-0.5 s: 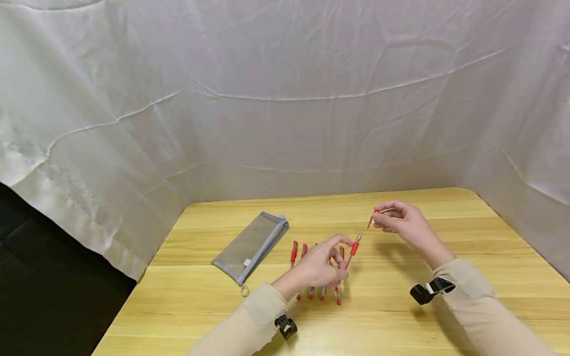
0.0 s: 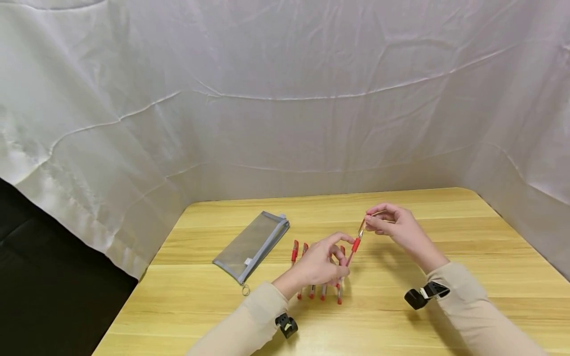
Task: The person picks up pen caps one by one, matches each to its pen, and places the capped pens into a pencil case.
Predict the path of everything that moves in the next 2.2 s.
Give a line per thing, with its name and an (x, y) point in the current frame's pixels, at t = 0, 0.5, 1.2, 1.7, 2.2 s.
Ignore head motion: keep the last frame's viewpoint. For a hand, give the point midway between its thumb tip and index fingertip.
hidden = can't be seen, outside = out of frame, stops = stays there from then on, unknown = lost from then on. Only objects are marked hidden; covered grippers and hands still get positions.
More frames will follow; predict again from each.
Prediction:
right hand: (368, 216) (363, 220) (358, 221) stops

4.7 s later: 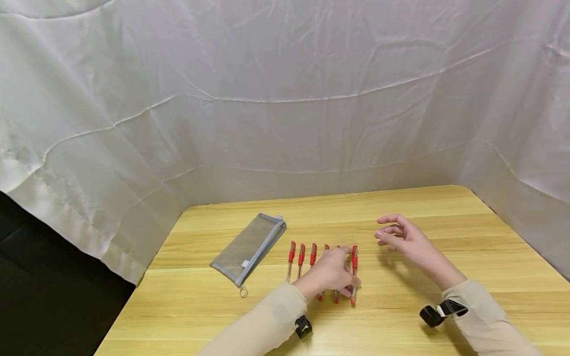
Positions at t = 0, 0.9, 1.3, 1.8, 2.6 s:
left hand: (359, 265) (358, 265) (358, 265) (359, 265) (332, 253)

